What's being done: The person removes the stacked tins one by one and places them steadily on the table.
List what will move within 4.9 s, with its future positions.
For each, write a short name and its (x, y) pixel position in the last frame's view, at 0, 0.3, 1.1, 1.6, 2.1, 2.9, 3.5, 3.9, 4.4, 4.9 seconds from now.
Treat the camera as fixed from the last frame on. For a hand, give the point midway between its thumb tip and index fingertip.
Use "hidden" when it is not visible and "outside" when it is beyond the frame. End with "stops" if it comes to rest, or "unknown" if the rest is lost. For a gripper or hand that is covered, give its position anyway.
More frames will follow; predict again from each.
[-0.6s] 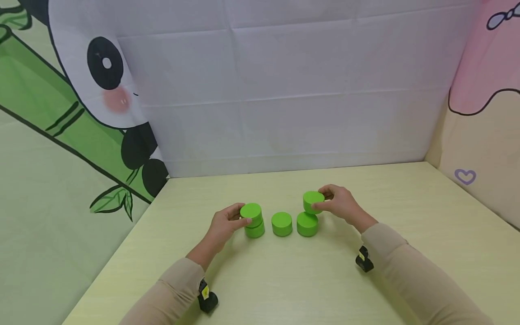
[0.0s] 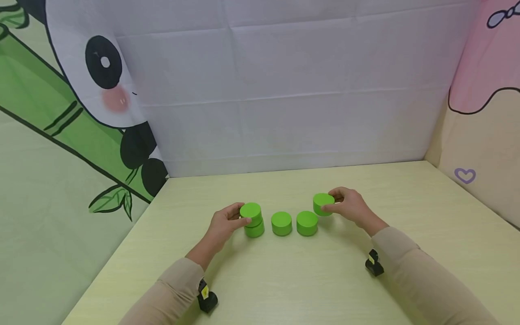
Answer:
round green tin: (323, 204) (326, 206) (333, 214) (335, 217) stops
right hand: (317, 200) (320, 203) (325, 210) (327, 212) (327, 214) (328, 217) (319, 202) (301, 193) (269, 197) (250, 206)

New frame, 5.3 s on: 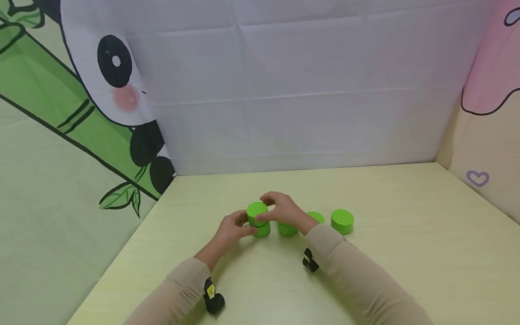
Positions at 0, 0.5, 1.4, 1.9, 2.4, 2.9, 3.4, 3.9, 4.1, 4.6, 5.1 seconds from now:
round green tin: (258, 213) (257, 213) (257, 213) (257, 214) (263, 208) (282, 204) (297, 202) (311, 201) (315, 201) (326, 202) (338, 203)
right hand: (250, 209) (248, 210) (249, 211) (248, 211) (255, 205) (273, 200) (289, 199) (303, 197) (307, 198) (318, 198) (330, 199)

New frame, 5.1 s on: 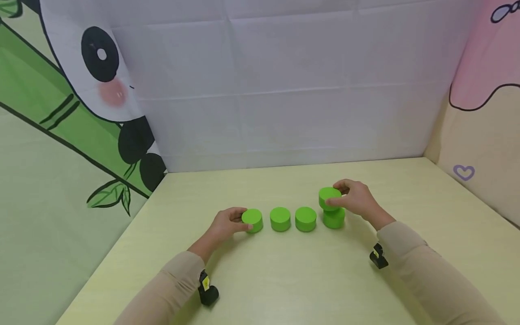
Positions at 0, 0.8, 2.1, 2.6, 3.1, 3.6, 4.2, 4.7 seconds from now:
round green tin: (330, 199) (345, 200) (361, 207) (362, 203) (360, 197) (357, 199) (358, 211) (358, 212)
right hand: (322, 195) (338, 196) (352, 202) (353, 198) (353, 195) (350, 197) (349, 208) (350, 209)

